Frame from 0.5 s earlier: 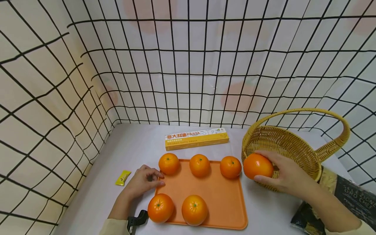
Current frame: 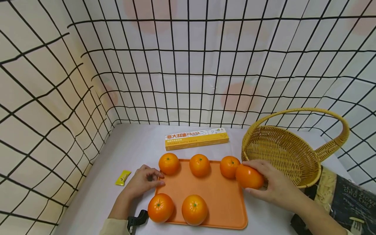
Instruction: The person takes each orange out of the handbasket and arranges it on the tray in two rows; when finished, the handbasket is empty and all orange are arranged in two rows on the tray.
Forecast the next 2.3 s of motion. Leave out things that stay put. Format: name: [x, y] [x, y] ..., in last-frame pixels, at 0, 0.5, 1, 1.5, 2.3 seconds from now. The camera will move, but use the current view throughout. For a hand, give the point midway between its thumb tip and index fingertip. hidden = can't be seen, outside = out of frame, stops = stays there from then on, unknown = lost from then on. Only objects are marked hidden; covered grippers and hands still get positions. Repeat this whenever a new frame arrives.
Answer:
orange: [249, 177] [242, 185] [239, 192] [236, 203] hidden
right hand: [245, 176] [239, 185] [236, 188] [234, 200] unknown

